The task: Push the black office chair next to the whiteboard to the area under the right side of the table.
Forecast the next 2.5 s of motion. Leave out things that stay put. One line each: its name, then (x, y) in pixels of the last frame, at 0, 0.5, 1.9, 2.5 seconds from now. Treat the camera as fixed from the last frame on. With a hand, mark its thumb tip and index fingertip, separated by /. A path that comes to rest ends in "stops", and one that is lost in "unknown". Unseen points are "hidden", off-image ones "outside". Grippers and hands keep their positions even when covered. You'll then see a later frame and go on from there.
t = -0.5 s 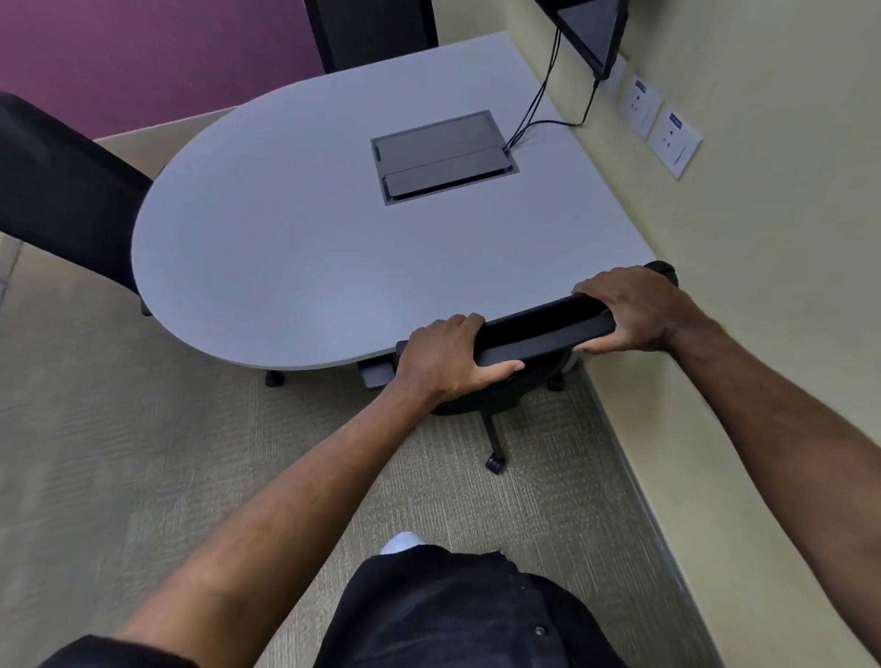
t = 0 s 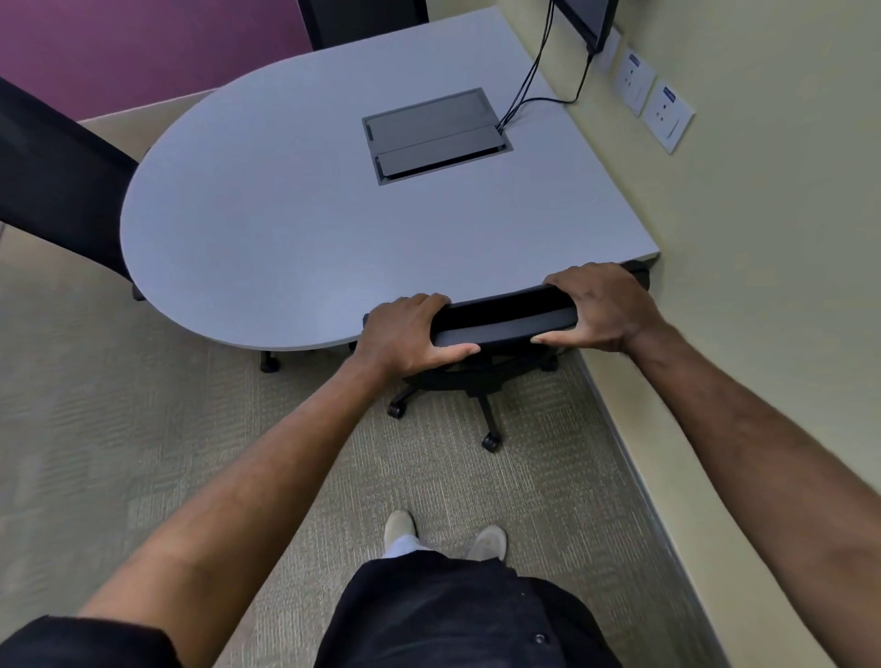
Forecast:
black office chair: (496, 342) (496, 330) (497, 321) (484, 335)
left hand: (477, 342)/(447, 300) (488, 324)/(449, 292) (498, 320)/(464, 285) (467, 283)/(442, 251)
right hand: (535, 337)/(552, 287) (544, 316)/(556, 272) (551, 306)/(566, 256) (540, 280)/(574, 239)

